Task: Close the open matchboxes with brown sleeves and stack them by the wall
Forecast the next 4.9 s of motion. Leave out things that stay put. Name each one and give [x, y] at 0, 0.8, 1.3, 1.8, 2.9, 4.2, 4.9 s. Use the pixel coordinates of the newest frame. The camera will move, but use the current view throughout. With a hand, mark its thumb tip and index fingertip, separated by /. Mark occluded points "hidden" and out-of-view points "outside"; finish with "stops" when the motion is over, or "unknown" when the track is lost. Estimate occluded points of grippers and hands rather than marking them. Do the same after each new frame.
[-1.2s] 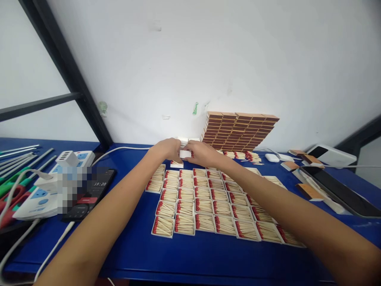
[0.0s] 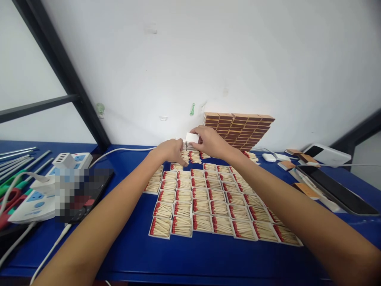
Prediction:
white matchbox tray: [192, 137] [190, 135] [170, 139] stops
white matchbox tray: [177, 167] [177, 167] [177, 167] [177, 167] [173, 166] [170, 159] [170, 158]
left hand: [187, 167]/[182, 151] [184, 161]/[181, 144] [159, 133]/[151, 130] [159, 136]/[150, 133] [161, 137]/[153, 132] [157, 146]/[153, 138] [158, 161]/[156, 152]
right hand: [192, 142]/[189, 135] [190, 134]/[189, 136] [167, 141]/[167, 142] [172, 142]/[168, 143] [174, 162]/[174, 166] [170, 162]/[169, 153] [171, 163]/[170, 156]

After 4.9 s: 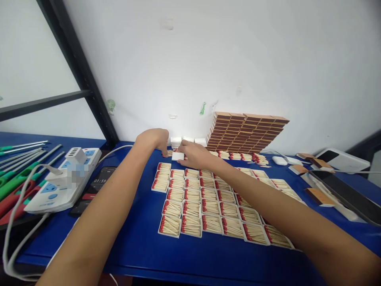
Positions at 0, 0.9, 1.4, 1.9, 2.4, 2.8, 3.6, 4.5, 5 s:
white matchbox tray: [178, 156] [192, 138] [191, 133] [199, 138] stops
white matchbox tray: hidden [218, 167] [218, 167] [218, 167] [218, 167] [218, 167] [218, 166] [215, 159] [214, 158]
left hand: [166, 159]/[164, 149] [178, 166]/[175, 154] [178, 166]/[176, 154] [165, 146]/[161, 139] [172, 145]/[169, 143] [172, 146]/[170, 143] [179, 140]/[173, 139] [186, 143]/[180, 141] [199, 158]/[194, 150]
right hand: [179, 161]/[177, 154] [191, 143]/[191, 138] [192, 133]/[192, 137] [200, 137]/[198, 138] [204, 137]/[202, 140] [202, 138]/[201, 142] [217, 165]/[218, 168] [213, 160]/[211, 159] [216, 161]/[211, 155]

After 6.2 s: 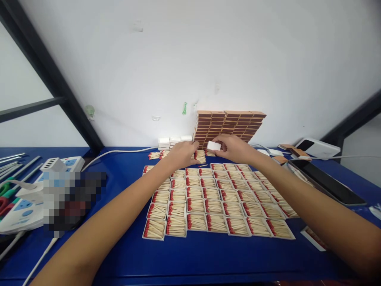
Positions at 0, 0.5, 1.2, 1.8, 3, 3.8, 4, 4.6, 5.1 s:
white matchbox tray: [214, 146] [224, 147] [177, 136] [175, 139] [187, 137] stops
white matchbox tray: [217, 167] [217, 167] [217, 167] [217, 167] [214, 164] [212, 157] [212, 156] [216, 147] [235, 148]
left hand: [198, 161]/[196, 149] [201, 161]/[201, 150] [167, 123]/[158, 124] [173, 131]/[166, 131] [178, 136]/[172, 135] [180, 139]/[174, 138] [181, 141]/[176, 139] [207, 161]/[201, 157] [207, 165]/[209, 165]
right hand: [212, 151]/[212, 145] [226, 152]/[224, 148] [178, 137]/[177, 138] [178, 138]/[177, 139] [214, 164]/[212, 163] [214, 161]/[210, 153] [213, 160]/[210, 154] [219, 152]/[217, 145] [237, 152]/[236, 148]

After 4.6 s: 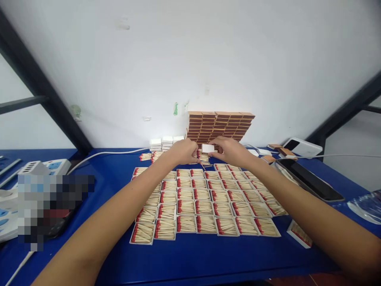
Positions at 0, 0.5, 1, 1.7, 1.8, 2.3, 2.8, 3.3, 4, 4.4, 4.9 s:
white matchbox tray: [208, 148] [227, 148] [229, 149] [231, 148] [230, 148] [231, 148] [232, 147] [233, 147] [233, 147] [227, 146] [191, 145]
left hand: [199, 163]/[193, 158] [198, 166]/[201, 166] [200, 166]/[202, 169] [206, 166]/[206, 168] [206, 166]/[206, 168] [203, 155]/[202, 157] [205, 161]/[208, 165] [206, 161]/[208, 163] [208, 163]/[207, 160] [208, 160]/[203, 158] [191, 147]/[191, 148]
right hand: [210, 153]/[208, 146] [227, 153]/[227, 148] [228, 153]/[228, 149] [231, 153]/[231, 149] [231, 153]/[231, 150] [230, 153]/[231, 149] [233, 152]/[232, 148] [233, 152]/[233, 147] [232, 152]/[233, 147] [228, 153]/[228, 145] [193, 149]/[191, 149]

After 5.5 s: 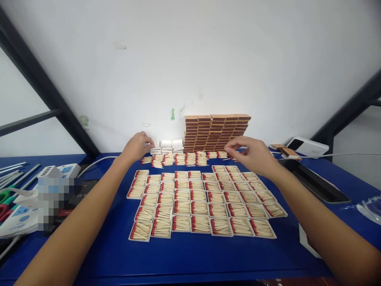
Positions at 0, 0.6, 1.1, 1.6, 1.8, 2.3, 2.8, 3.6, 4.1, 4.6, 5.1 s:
white matchbox tray: [219, 168] [219, 168] [218, 168] [214, 165] [213, 164] [212, 158] [212, 157] [212, 157] [213, 157] [190, 159] [169, 136]
left hand: [152, 145]/[153, 147] [163, 152]/[163, 152] [160, 158]/[159, 160] [160, 159]/[158, 162] [160, 160]/[158, 163] [160, 161]/[156, 166] [160, 161]/[157, 165] [161, 161]/[157, 165] [161, 161]/[158, 165] [185, 150]/[186, 153] [167, 137]/[165, 139]
right hand: [226, 148]/[225, 151] [235, 158]/[234, 160] [217, 169]/[215, 171] [213, 167]/[213, 168] [213, 165]/[211, 165] [211, 157]/[212, 162] [213, 155]/[210, 150] [213, 161]/[209, 155] [213, 160]/[210, 155] [195, 163]/[187, 156] [207, 163]/[206, 162]

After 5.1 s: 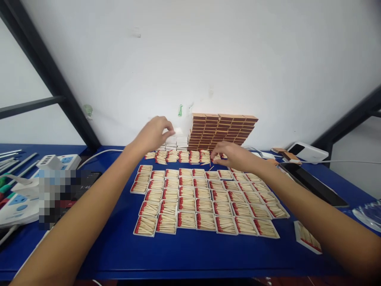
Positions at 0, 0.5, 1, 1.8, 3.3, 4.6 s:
white matchbox tray: [177, 132] [159, 133] [163, 137] hidden [159, 139] [159, 139]
white matchbox tray: [212, 175] [212, 175] [212, 175] [212, 175] [210, 170] [206, 159]
single red-tipped matchstick: [211, 168] [207, 166] [209, 160] hidden hidden hidden
left hand: [174, 132]/[172, 135] [157, 134]/[156, 136] [167, 138]/[166, 140] [179, 137]/[178, 138] [179, 160]/[171, 162] [179, 160]/[170, 162]
right hand: [212, 161]/[211, 161] [207, 165]/[208, 167] [209, 159]/[210, 161] [220, 162]/[223, 165] [206, 165]/[205, 167] [206, 164]/[204, 156]

